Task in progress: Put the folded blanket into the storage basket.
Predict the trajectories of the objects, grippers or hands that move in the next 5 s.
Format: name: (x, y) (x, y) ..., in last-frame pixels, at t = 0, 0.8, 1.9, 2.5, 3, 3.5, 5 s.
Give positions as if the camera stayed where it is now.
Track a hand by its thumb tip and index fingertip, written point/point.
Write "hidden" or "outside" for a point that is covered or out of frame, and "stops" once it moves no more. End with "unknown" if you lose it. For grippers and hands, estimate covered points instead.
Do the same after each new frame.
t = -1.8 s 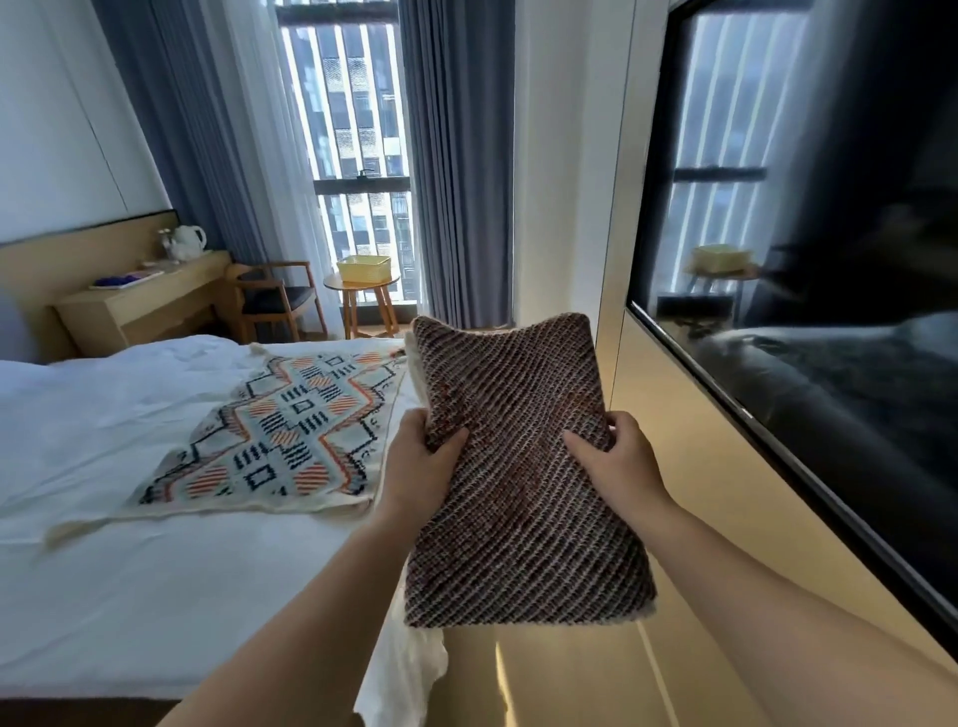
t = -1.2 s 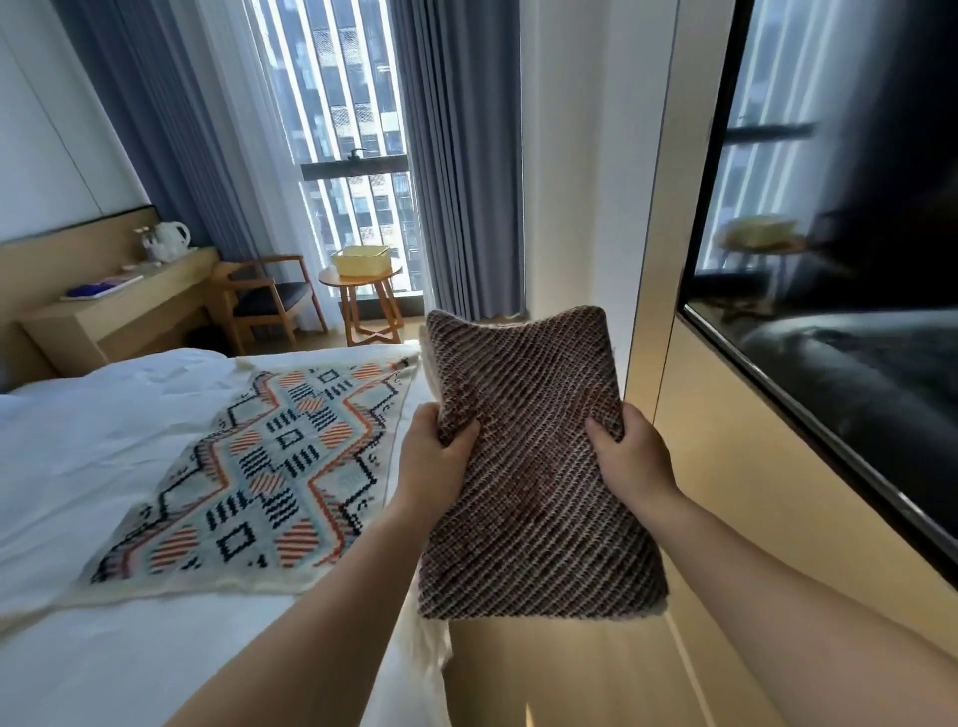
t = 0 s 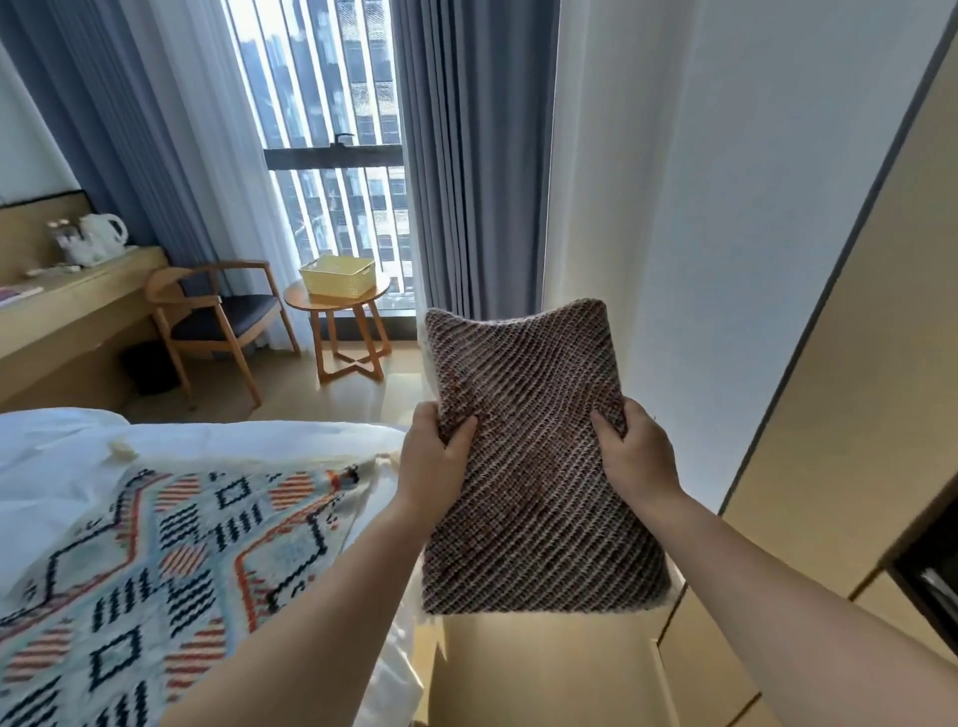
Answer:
brown and orange knitted blanket: (534, 462) (511, 296) (439, 228) (424, 210) (393, 210) (360, 205) (341, 269)
left hand: (474, 418)/(459, 411) (475, 276)/(467, 274) (416, 218)/(412, 217) (405, 206)/(398, 203) (375, 205)/(369, 205) (343, 201)/(338, 201) (332, 272)/(317, 271)
right hand: (594, 413)/(597, 412) (538, 271)/(538, 273) (454, 214)/(455, 216) (432, 199)/(431, 201) (402, 201)/(402, 203) (369, 198)/(369, 199) (345, 263)/(340, 261)

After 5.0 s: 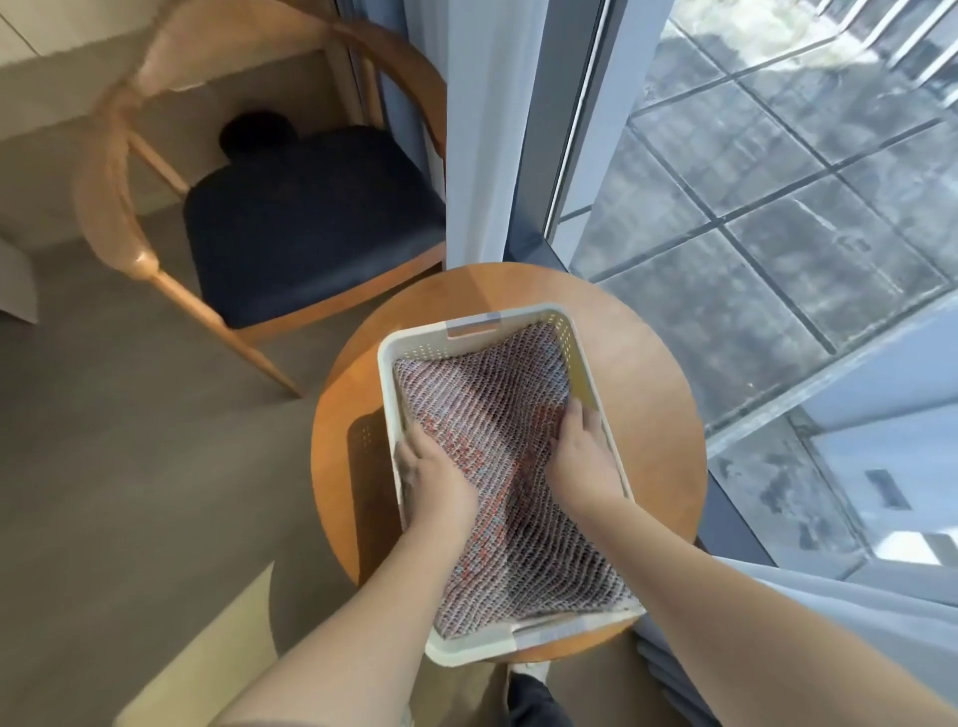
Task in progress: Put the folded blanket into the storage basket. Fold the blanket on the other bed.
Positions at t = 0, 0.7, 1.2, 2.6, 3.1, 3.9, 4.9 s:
left hand: (446, 478)/(411, 421) (491, 461)/(457, 424) (500, 504)/(466, 463) unknown
right hand: (561, 446)/(568, 399) (511, 458)/(535, 410) (520, 522)/(537, 459) unknown

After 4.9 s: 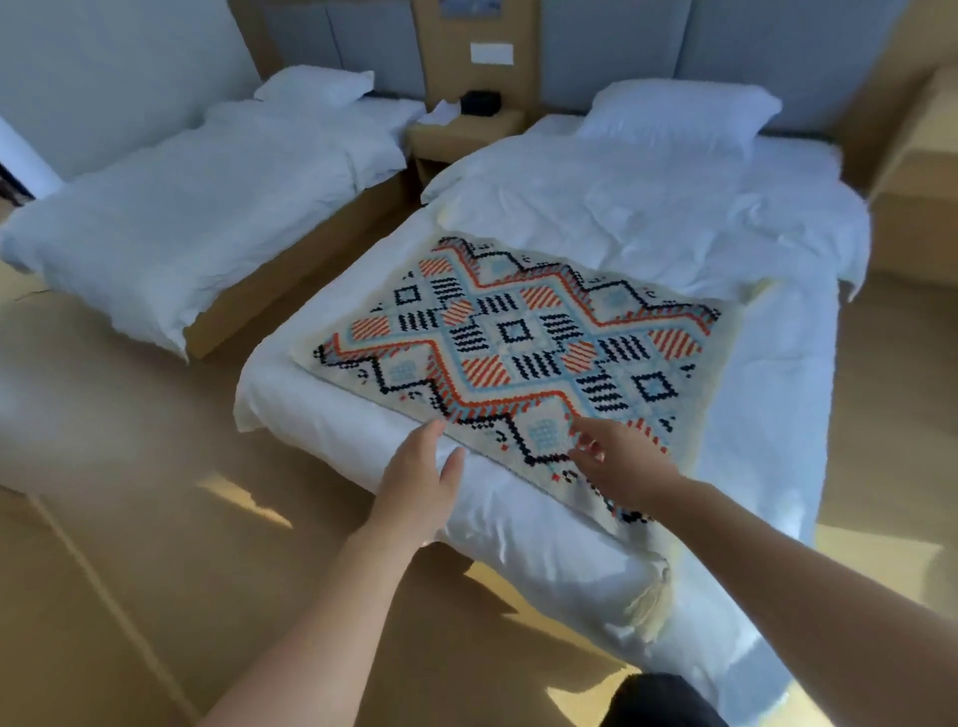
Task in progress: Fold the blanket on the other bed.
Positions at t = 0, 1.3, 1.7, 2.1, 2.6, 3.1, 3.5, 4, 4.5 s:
geometric patterned blanket with tassels: (513, 336) (513, 336) (513, 336) (513, 336) (552, 336) (515, 334) (503, 369) (493, 388) (489, 396)
left hand: (462, 442)/(446, 411) (631, 358)/(626, 337) (649, 336)/(644, 315) (659, 308)/(655, 287) (625, 282)/(626, 288) (591, 313)/(587, 321) (563, 374)/(553, 384) (527, 436)/(517, 445) (513, 462)/(525, 455)
right hand: (572, 449)/(571, 427) (644, 388)/(662, 374) (692, 336)/(705, 323) (728, 315)/(731, 305) (751, 324)/(738, 326) (737, 373)/(731, 383) (731, 433)/(718, 438) (704, 518)/(683, 510) (665, 552)/(657, 549)

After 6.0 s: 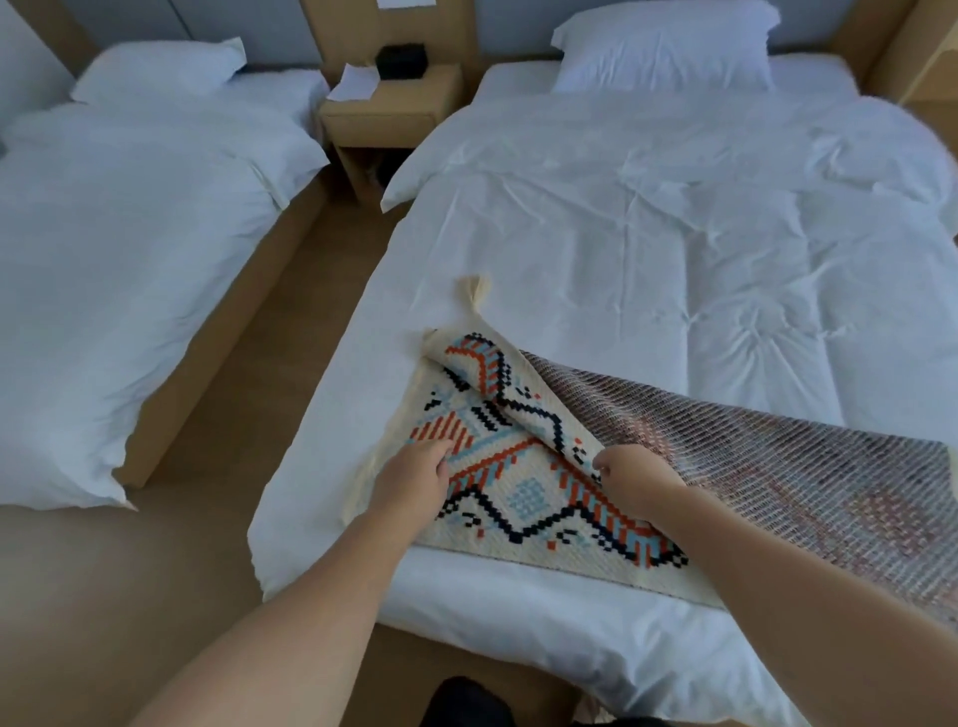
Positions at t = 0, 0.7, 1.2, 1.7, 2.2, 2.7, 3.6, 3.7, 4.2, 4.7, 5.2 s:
geometric patterned blanket with tassels: (636, 472) (568, 456) (563, 445) (590, 460) (604, 466) (616, 485) (618, 496) stops
left hand: (443, 454)/(451, 437) (415, 375)/(428, 368) (446, 354)/(466, 334) (455, 357)/(458, 369) (387, 436)/(383, 446) (359, 506)/(361, 512) (531, 510)/(522, 476) (548, 498)/(534, 464) (418, 469)/(394, 451) (438, 417)/(409, 400) (593, 416)/(573, 386)
right hand: (621, 473)/(603, 479) (518, 370)/(526, 366) (498, 377)/(494, 380) (504, 414)/(494, 407) (519, 468)/(514, 464) (496, 540)/(486, 518) (626, 549)/(642, 520) (643, 546)/(657, 514) (537, 456)/(549, 425) (485, 419)/(504, 389) (632, 423)/(651, 396)

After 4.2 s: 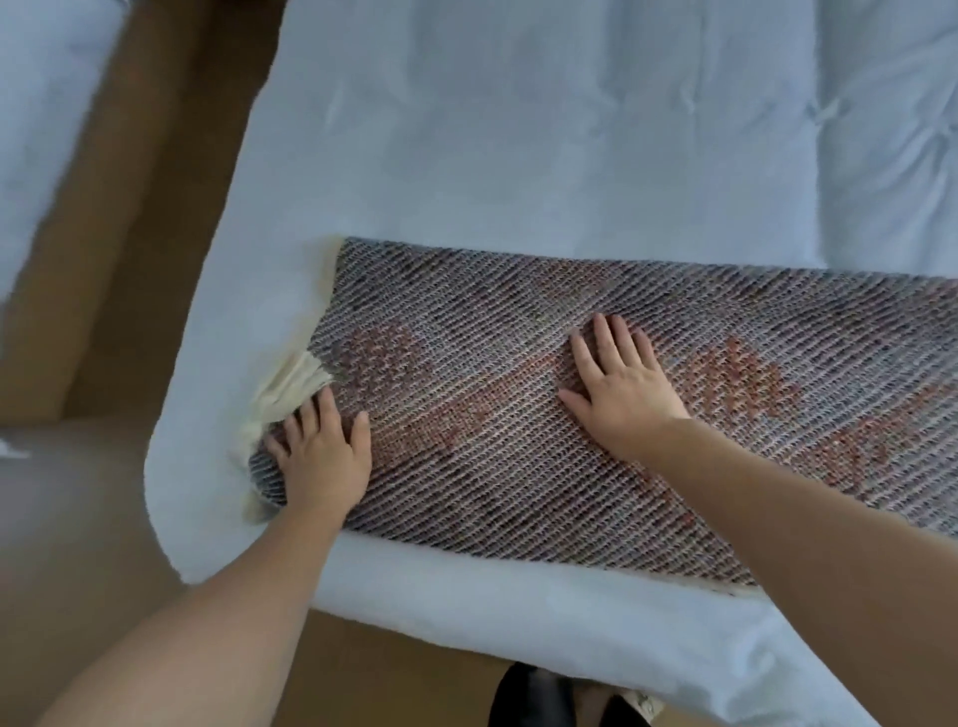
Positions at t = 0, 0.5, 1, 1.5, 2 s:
geometric patterned blanket with tassels: (704, 420) (704, 420) (704, 420) (704, 420) (749, 428)
left hand: (360, 414)/(320, 385) (384, 325)/(334, 298) (653, 303)/(615, 252) outside outside
right hand: (560, 382)/(577, 324) (466, 321)/(495, 266) (723, 311)/(754, 260) outside outside

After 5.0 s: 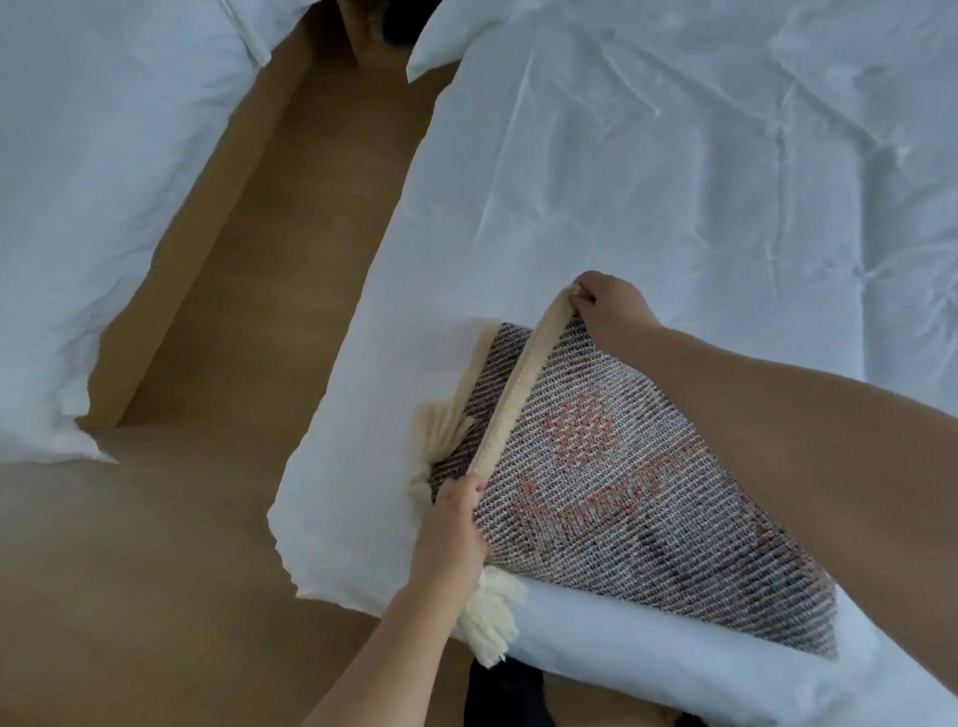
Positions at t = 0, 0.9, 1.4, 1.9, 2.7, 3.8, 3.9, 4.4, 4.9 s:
geometric patterned blanket with tassels: (629, 487) (579, 477) (622, 473) (622, 473) (649, 478) (536, 467) (533, 464) stops
left hand: (467, 519)/(484, 477) (411, 503)/(409, 497) (538, 503)/(509, 463) (806, 558)/(782, 501) (823, 570)/(833, 522) (454, 480)/(443, 455) (447, 478)/(436, 453) (501, 438)/(492, 400) (517, 401)/(505, 361)
right hand: (583, 291)/(581, 309) (489, 323)/(496, 311) (555, 383)/(574, 341) (769, 418)/(794, 378) (814, 409)/(806, 392) (501, 334)/(512, 321) (498, 337)/(510, 324) (509, 379)/(528, 344) (556, 399)/(598, 368)

